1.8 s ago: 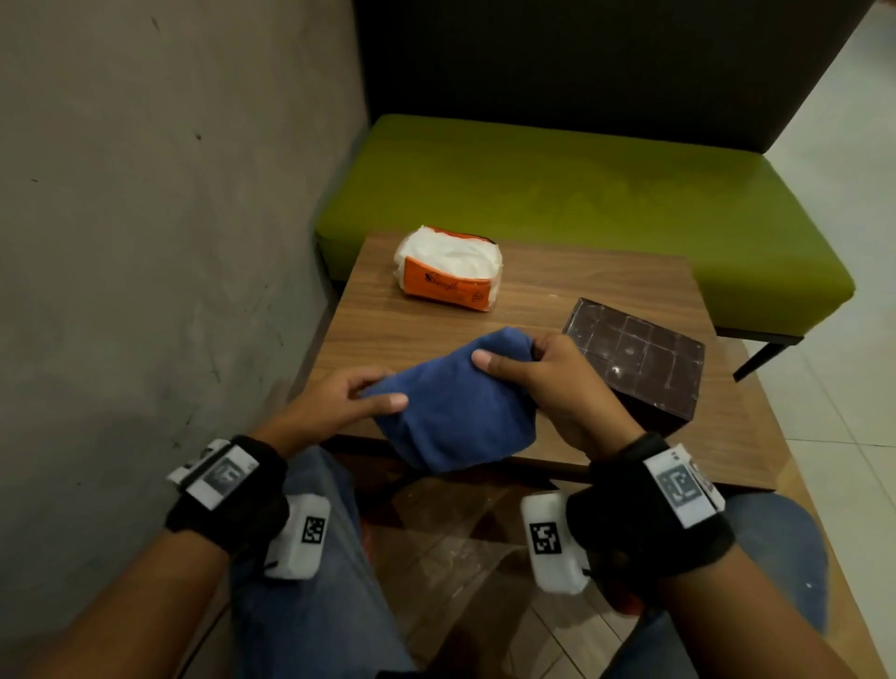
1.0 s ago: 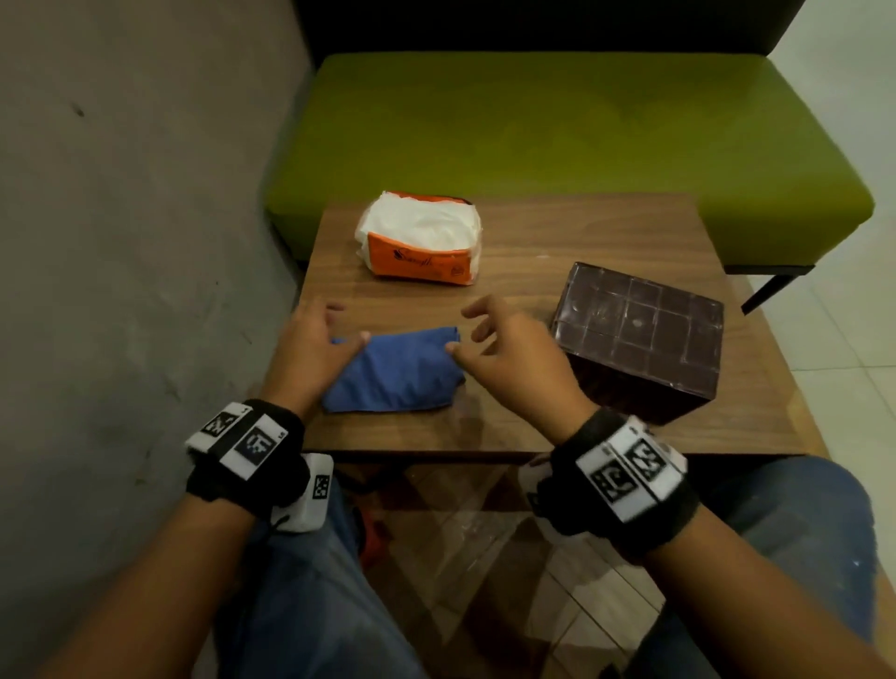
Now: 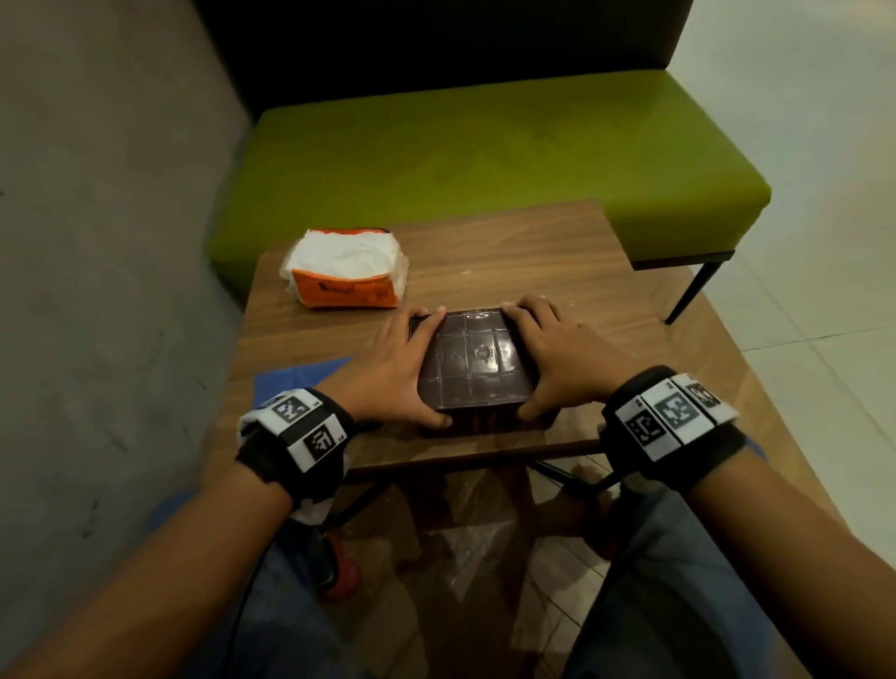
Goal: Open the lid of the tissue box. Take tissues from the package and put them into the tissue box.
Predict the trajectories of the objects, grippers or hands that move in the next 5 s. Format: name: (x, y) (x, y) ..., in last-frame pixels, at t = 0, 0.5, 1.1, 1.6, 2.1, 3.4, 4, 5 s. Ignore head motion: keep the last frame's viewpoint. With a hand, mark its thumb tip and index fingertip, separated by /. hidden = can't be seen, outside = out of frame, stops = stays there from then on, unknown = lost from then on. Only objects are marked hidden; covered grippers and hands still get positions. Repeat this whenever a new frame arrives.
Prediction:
dark brown tissue box: (479, 381) (484, 381) (482, 382) (482, 382) (489, 387) (505, 375) (507, 365) (529, 360)
dark brown box lid: (477, 358) (471, 359) (469, 360) (460, 361) (463, 356) (482, 279) (476, 275) (476, 275)
stack of white tissues: (344, 253) (344, 253) (344, 253) (344, 253) (344, 253) (344, 253) (344, 253) (359, 265)
left hand: (453, 422)/(442, 304) (452, 421)/(440, 307) (455, 423)/(436, 306) (454, 425)/(421, 302) (437, 413)/(440, 326) (433, 249)/(437, 255) (340, 267)/(337, 252) (340, 291)/(348, 259)
right hand: (514, 418)/(505, 301) (514, 414)/(475, 311) (519, 414)/(473, 308) (494, 413)/(463, 319) (489, 402)/(458, 300) (554, 356)/(553, 322) (548, 355)/(552, 324) (296, 336)/(328, 296)

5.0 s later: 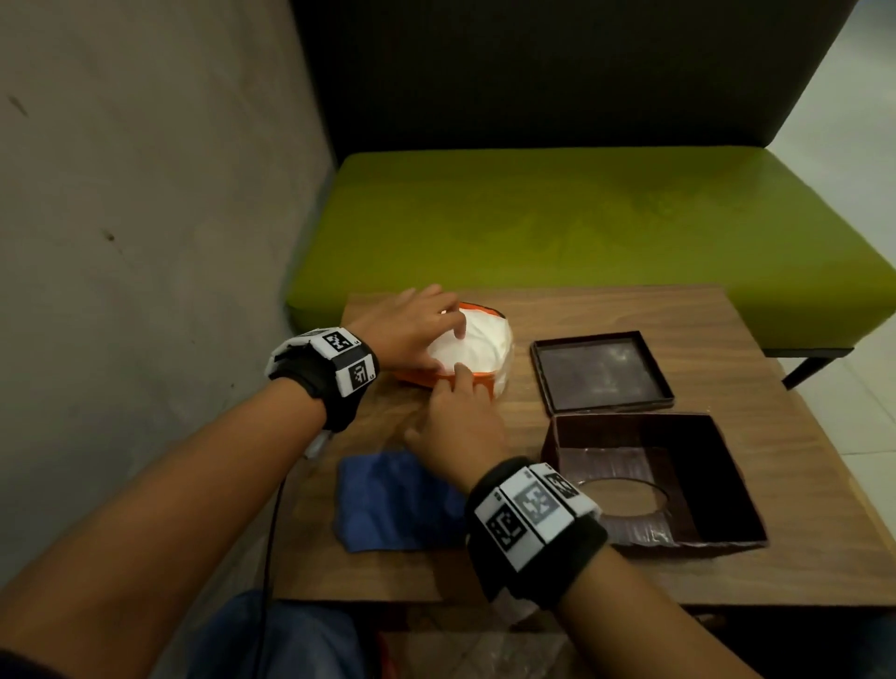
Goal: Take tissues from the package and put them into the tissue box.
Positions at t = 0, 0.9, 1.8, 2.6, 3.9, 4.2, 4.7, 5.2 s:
orange plastic tissue package: (465, 357) (449, 365) (481, 375) stops
stack of white tissues: (469, 340) (462, 326) (453, 404) (601, 497) (587, 488) (618, 490) (657, 454) (636, 480)
left hand: (446, 369)/(456, 332) (450, 334)/(458, 315) (424, 377)/(455, 397) (540, 455)/(563, 474) (523, 479)/(518, 445) (544, 469)/(564, 453) (603, 439)/(591, 398) (604, 465)/(585, 423)
right hand: (404, 426)/(438, 377) (421, 416)/(436, 394) (468, 342)/(459, 353) (593, 441)/(577, 426) (709, 413)/(623, 413) (672, 480)/(649, 432) (709, 441)/(719, 413) (690, 476)/(680, 428)

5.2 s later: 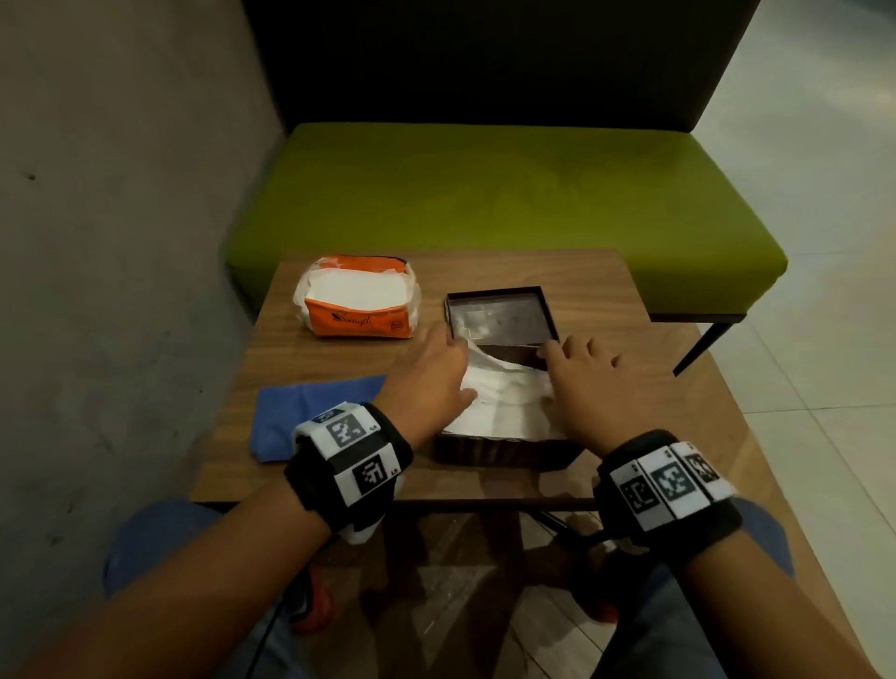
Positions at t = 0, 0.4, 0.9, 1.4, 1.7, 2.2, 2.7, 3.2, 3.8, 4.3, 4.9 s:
stack of white tissues: (358, 288) (358, 288) (358, 288) (358, 288) (377, 285) (380, 285) (377, 281) (370, 264) (328, 285) (391, 397) (429, 432)
left hand: (475, 383)/(464, 351) (481, 421)/(470, 398) (434, 338)/(441, 334) (368, 305)/(370, 289) (373, 311)/(380, 295) (378, 308)/(380, 300) (375, 296)/(368, 300) (363, 266)/(365, 257) (316, 267)/(345, 264) (381, 360)/(389, 348) (445, 378)/(436, 352)
right hand: (548, 394)/(546, 358) (507, 409)/(508, 409) (469, 413)/(471, 391) (472, 425)/(469, 403) (471, 427)/(467, 395) (471, 427)/(467, 396) (471, 423)/(466, 395) (471, 423)/(466, 393) (473, 407)/(500, 363) (484, 343)/(480, 399) (437, 368)/(422, 363)

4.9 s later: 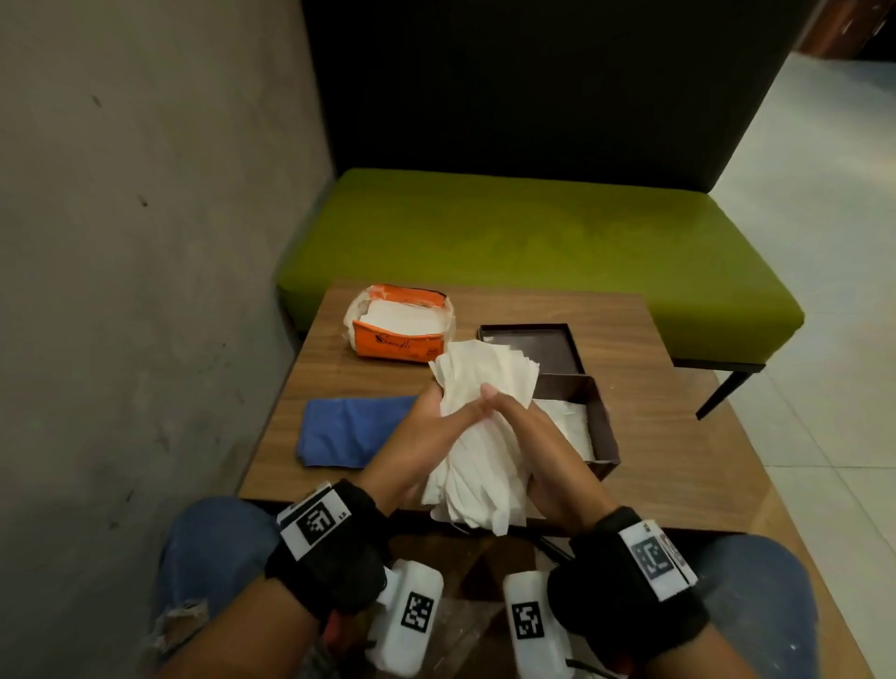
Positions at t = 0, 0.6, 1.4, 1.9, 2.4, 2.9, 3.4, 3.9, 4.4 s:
orange plastic tissue package: (400, 328) (400, 328) (400, 328) (400, 328) (400, 328) (400, 328) (400, 328) (400, 328) (421, 308)
stack of white tissues: (480, 434) (497, 387) (543, 397) (539, 418) (523, 426) (510, 422) stops
stack of white tissues: (403, 318) (403, 318) (403, 318) (403, 318) (403, 318) (403, 318) (417, 323) (421, 320) (411, 304)
left hand: (491, 392)/(480, 370) (460, 390)/(456, 370) (496, 394)/(490, 358) (499, 402)/(494, 394) (509, 419)/(492, 400) (463, 327)/(469, 330) (411, 348)/(420, 326) (415, 339)/(418, 330) (423, 311)/(423, 293)
right hand: (484, 382)/(469, 379) (514, 395)/(510, 365) (581, 396)/(580, 369) (576, 411)/(586, 397) (541, 431)/(532, 411) (504, 428)/(500, 406) stops

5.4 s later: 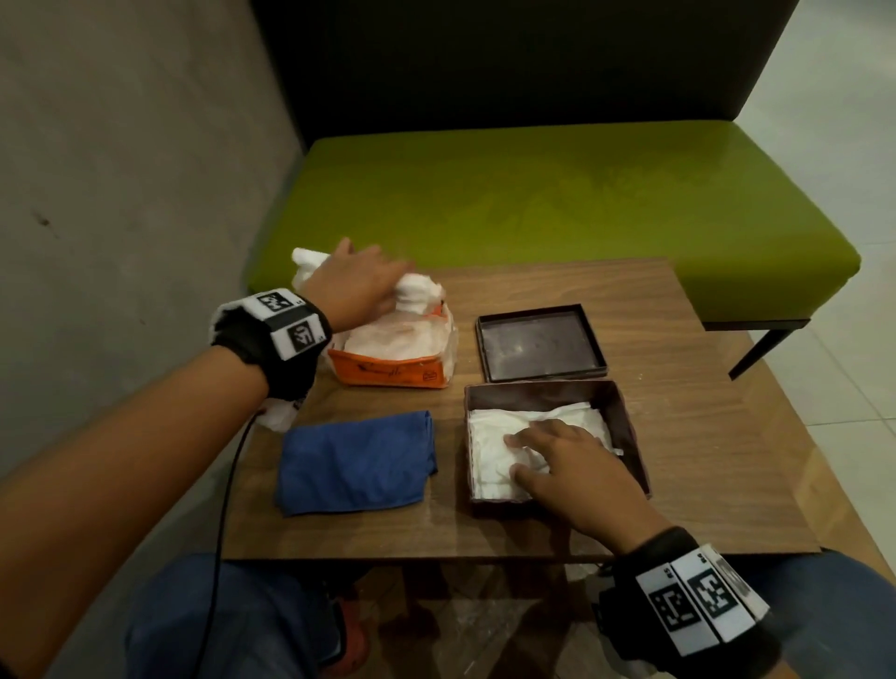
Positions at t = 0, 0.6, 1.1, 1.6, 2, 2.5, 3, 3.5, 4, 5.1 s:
stack of white tissues: (381, 283) (415, 453) (474, 506) (474, 525) (490, 466) (480, 482) (536, 431) (547, 443) (537, 447) (525, 451)
left hand: (398, 288)/(414, 267) (355, 375)/(406, 391) (477, 444)/(474, 418) (499, 487)/(498, 444) (426, 454)/(447, 426) (422, 436)/(412, 409) (472, 412)/(463, 380) (498, 413)/(484, 411) (500, 434)/(485, 408) (498, 446)/(506, 440)
right hand: (509, 462)/(503, 430) (507, 400)/(499, 402) (479, 407)/(462, 409) (488, 448)/(506, 391) (526, 429)/(533, 395) (510, 448)/(512, 408) (581, 405)/(597, 378) (601, 415)/(617, 419) (582, 436)/(590, 412) (548, 437)/(532, 415)

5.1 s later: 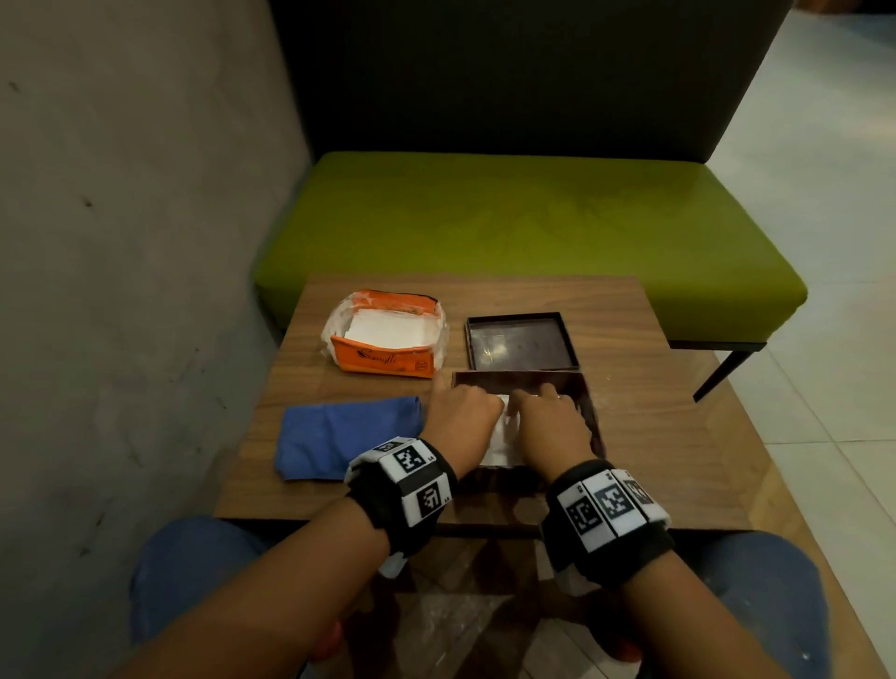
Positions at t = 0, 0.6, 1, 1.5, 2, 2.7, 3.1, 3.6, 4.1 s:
orange plastic tissue package: (386, 336) (386, 336) (386, 336) (397, 328) (389, 279) (400, 318) stops
stack of white tissues: (391, 329) (391, 329) (396, 326) (406, 322) (381, 275) (375, 286) (376, 318) (450, 423) (463, 460)
left hand: (479, 424)/(487, 420) (380, 330)/(385, 318) (392, 360)/(400, 335) (413, 336)/(424, 305) (374, 281)/(391, 268) (378, 291)/(408, 274) (370, 294)/(380, 296) (439, 379)/(448, 357) (482, 418)/(479, 381)
right hand: (523, 417)/(511, 401) (484, 447)/(487, 401) (483, 446)/(486, 400) (482, 444)/(486, 398) (484, 447)/(497, 406) (484, 446)/(493, 410) (484, 437)/(498, 412) (529, 335)/(468, 360) (490, 359)/(455, 372)

